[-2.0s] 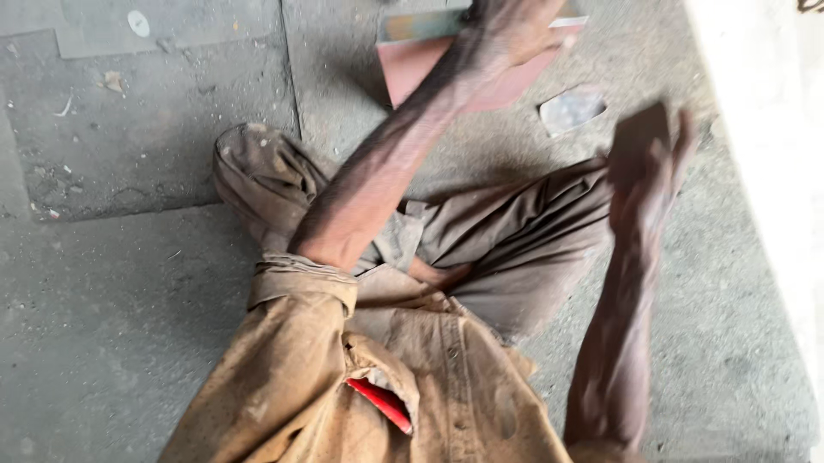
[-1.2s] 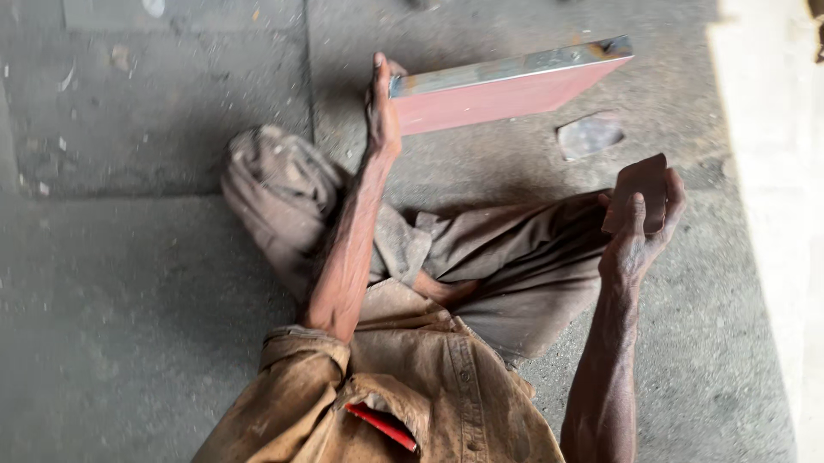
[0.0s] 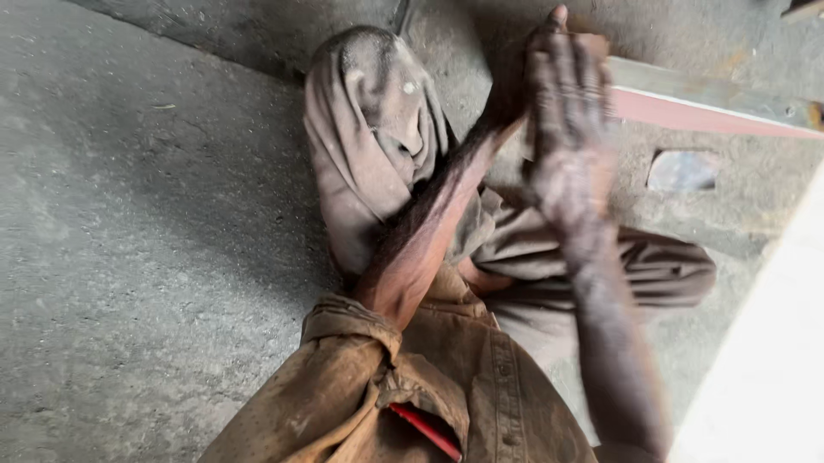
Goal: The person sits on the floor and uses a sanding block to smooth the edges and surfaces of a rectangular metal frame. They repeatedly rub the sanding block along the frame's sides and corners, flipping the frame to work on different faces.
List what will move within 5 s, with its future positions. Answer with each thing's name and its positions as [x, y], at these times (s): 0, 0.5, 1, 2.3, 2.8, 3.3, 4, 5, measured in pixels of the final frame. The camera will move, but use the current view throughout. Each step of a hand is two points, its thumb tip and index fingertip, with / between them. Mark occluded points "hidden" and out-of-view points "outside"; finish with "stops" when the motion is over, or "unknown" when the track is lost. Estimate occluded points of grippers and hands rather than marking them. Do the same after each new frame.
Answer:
rectangular metal frame with pink panel: [669, 103] [673, 99] [648, 95] [649, 92] [648, 112] [646, 107] [633, 121] [611, 137]
reddish-brown sandpaper piece: [590, 54] [644, 69] [697, 84] [676, 119] [711, 161] [706, 163] [699, 162] [746, 147]
left hand: [556, 22]/[565, 10] [542, 17]/[546, 16] [539, 5]/[541, 46] [644, 98]/[649, 44] [647, 127]/[631, 86] [641, 132]/[625, 89] [628, 143]/[617, 97] [607, 161]/[598, 120]
right hand: [585, 132]/[580, 65] [678, 137]/[691, 82] [658, 130]/[667, 69] [693, 172]/[700, 131] [722, 184]/[738, 149] [724, 189]/[729, 154] [716, 186]/[735, 149] [714, 162]/[747, 134]

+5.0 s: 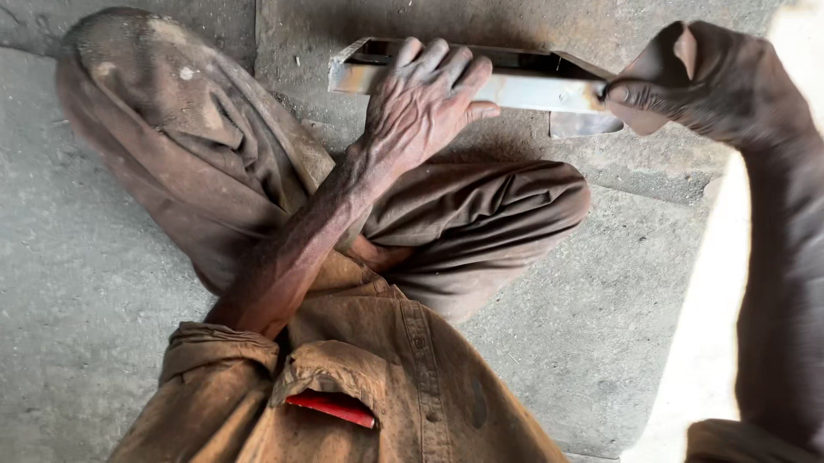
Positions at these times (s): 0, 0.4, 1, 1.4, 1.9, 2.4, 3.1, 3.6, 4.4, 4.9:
rectangular metal frame with pink panel: [494, 85] [496, 86] [492, 78] [493, 71] [491, 79] [491, 78] [491, 61] [503, 59] [511, 73] [509, 75]
reddish-brown sandpaper piece: [657, 75] [647, 69] [628, 48] [661, 34] [629, 43] [628, 42] [630, 106] [596, 113] [598, 131] [637, 119]
left hand: [497, 113]/[475, 68] [495, 117]/[474, 70] [492, 108]/[471, 59] [492, 101]/[471, 47] [489, 108]/[469, 57] [489, 106]/[467, 53] [489, 90]/[470, 38] [499, 82]/[492, 28] [509, 93]/[498, 43] [505, 98]/[494, 45]
right hand: [621, 97]/[661, 60] [618, 113]/[627, 84] [612, 90]/[619, 56] [627, 83]/[665, 72] [602, 94]/[619, 71] [584, 94]/[591, 61] [615, 82]/[610, 88] [599, 92]/[602, 88] [603, 101]/[613, 112] [638, 87]/[644, 95]

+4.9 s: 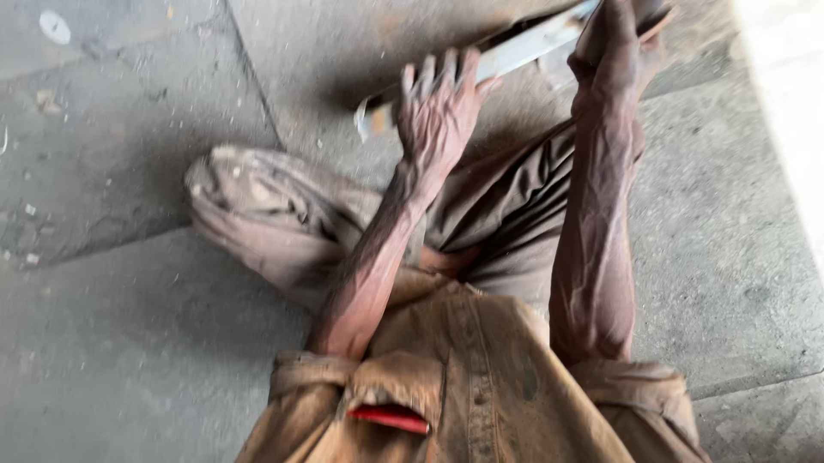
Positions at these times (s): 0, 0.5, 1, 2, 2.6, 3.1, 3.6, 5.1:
rectangular metal frame with pink panel: [489, 60] [484, 56] [481, 51] [481, 54] [486, 58] [486, 63] [486, 66] [410, 51]
reddish-brown sandpaper piece: [618, 32] [620, 26] [615, 13] [616, 58] [538, 56] [531, 64] [536, 55] [597, 134]
left hand: [495, 79]/[465, 47] [491, 73]/[463, 38] [495, 72]/[460, 44] [489, 72]/[456, 38] [495, 79]/[460, 52] [495, 88]/[462, 57] [485, 88]/[461, 54] outside
right hand: [603, 7]/[612, 12] [596, 8]/[613, 2] outside/[614, 17] [614, 54]/[631, 38] [553, 78]/[543, 51] [548, 90]/[547, 70] [539, 88]/[569, 67] [613, 148]/[623, 118]

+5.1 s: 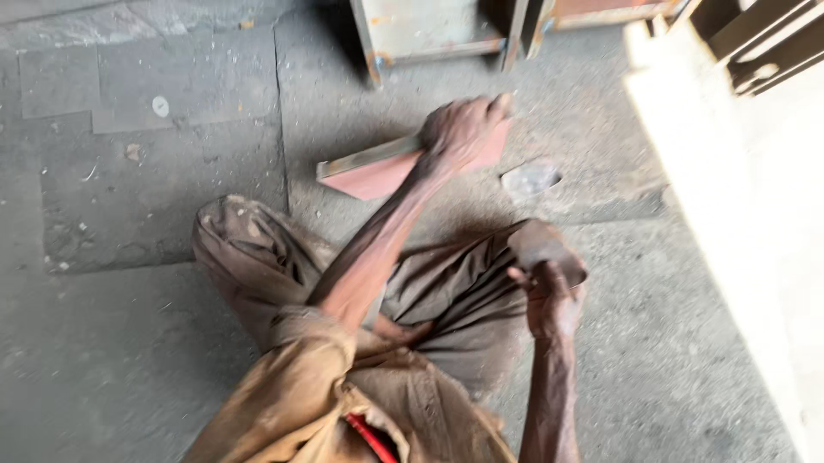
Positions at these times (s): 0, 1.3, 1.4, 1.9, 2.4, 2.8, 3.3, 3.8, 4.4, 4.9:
rectangular metal frame with pink panel: [402, 163] [448, 189] [458, 190] [457, 194] [450, 187] [505, 194] [461, 184] stops
reddish-brown sandpaper piece: [543, 250] [533, 206] [482, 221] [517, 223] [592, 247] [432, 240] [482, 233] [493, 241] [547, 221] [592, 245]
left hand: [503, 102]/[482, 120] [417, 167]/[426, 186] [426, 165]/[428, 184] [420, 171]/[435, 180] [391, 171]/[408, 183] [427, 176]/[436, 186] [438, 165]/[443, 177] [438, 167]/[441, 178] [425, 167]/[438, 173] [409, 160]/[419, 176]
right hand: [553, 263]/[567, 241] [506, 208]/[516, 171] [483, 221]/[489, 184] [506, 219]/[510, 185] [585, 248]/[591, 218] [464, 240]/[481, 198] [481, 211]/[497, 173] [508, 223]/[514, 191] [517, 220]/[534, 182] [589, 233]/[587, 209]

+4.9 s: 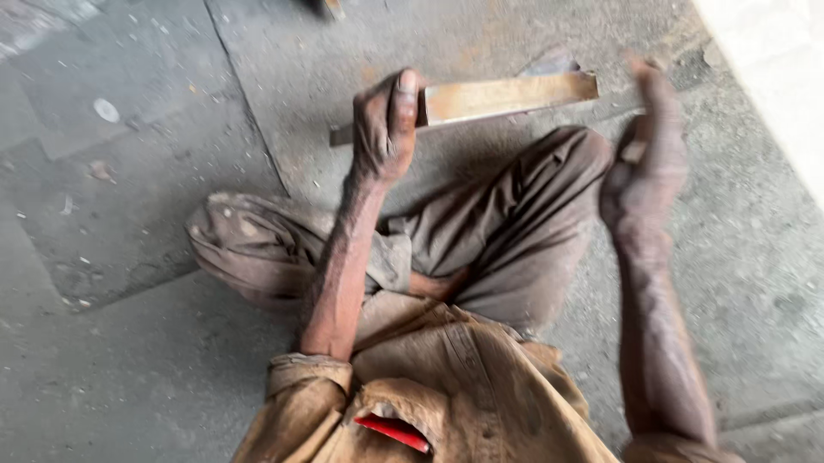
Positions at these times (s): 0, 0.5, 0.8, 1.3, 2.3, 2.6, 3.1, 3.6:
rectangular metal frame with pink panel: [470, 103] [470, 106] [462, 117] [468, 121] [437, 95] [391, 94] [387, 108] [384, 116]
reddish-brown sandpaper piece: [635, 135] [550, 145] [562, 139] [500, 177] [537, 97] [479, 66] [493, 111] [442, 146]
left hand: [400, 87]/[415, 105] [434, 93]/[444, 110] [404, 100]/[421, 116] [426, 98]/[435, 114] [304, 80]/[342, 81] [268, 98]/[284, 86] [308, 92]/[323, 81] [305, 110]/[327, 103]
right hand: [629, 122]/[624, 92] [532, 132]/[511, 88] [565, 148]/[567, 93] [513, 159]/[505, 112] [528, 95]/[532, 49] [474, 69]/[469, 14] [475, 100]/[466, 53] [471, 90]/[461, 77]

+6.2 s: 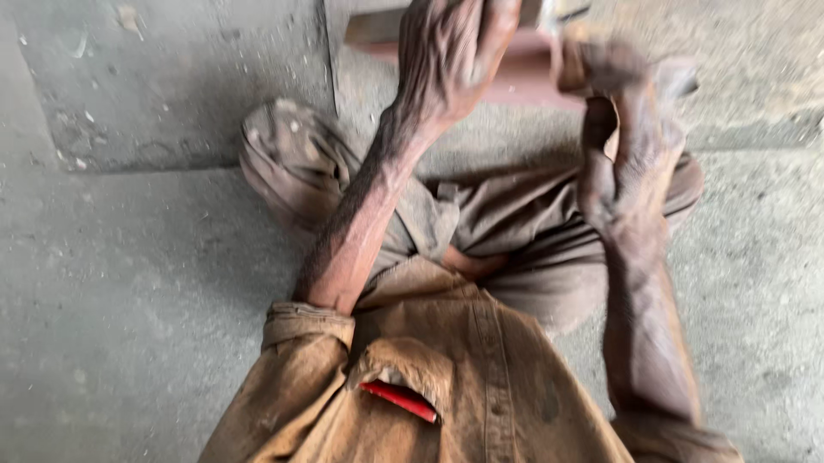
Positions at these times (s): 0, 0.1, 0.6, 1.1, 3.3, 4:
rectangular metal frame with pink panel: hidden [515, 58] [509, 66] [529, 79] [502, 68] [499, 93]
reddish-brown sandpaper piece: [595, 80] [623, 88] [539, 39] [559, 69] [522, 128] [694, 92]
right hand: [624, 99]/[598, 85] [665, 96]/[628, 83] [544, 101]/[553, 31] [563, 141]/[575, 54] [543, 191]/[530, 107] [666, 101]/[664, 80]

